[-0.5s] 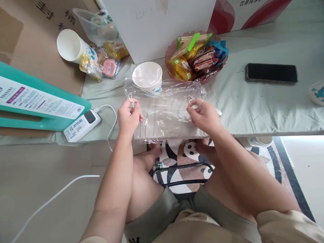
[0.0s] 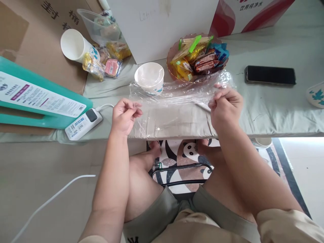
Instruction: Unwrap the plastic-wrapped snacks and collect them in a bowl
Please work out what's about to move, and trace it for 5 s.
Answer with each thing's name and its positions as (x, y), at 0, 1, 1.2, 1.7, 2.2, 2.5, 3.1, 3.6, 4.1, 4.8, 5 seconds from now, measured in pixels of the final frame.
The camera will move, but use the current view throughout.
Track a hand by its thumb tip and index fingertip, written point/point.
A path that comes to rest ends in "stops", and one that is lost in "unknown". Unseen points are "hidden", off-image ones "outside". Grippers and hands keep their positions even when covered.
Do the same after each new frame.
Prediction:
clear plastic wrap sheet: (177, 105) (167, 116) (166, 116) (168, 137) (170, 107) (168, 113) (168, 112) (167, 123) (163, 122) (169, 121) (169, 121)
left hand: (138, 109)/(129, 109) (137, 111)/(132, 100) (137, 109)/(133, 106) (148, 113)/(141, 111) (144, 100)/(155, 104) (166, 113)/(160, 111) (161, 118)/(157, 118) (153, 105)/(154, 115) (155, 116)/(145, 103) (156, 115)/(154, 114) (152, 110)/(153, 120)
right hand: (211, 98)/(211, 102) (193, 110)/(194, 95) (197, 110)/(197, 94) (176, 125)/(173, 108) (176, 114)/(176, 113) (175, 112)/(174, 109) (180, 115)/(182, 115) (186, 116)/(183, 121) (171, 121)/(172, 109) (182, 112)/(183, 112) (187, 109)/(183, 118)

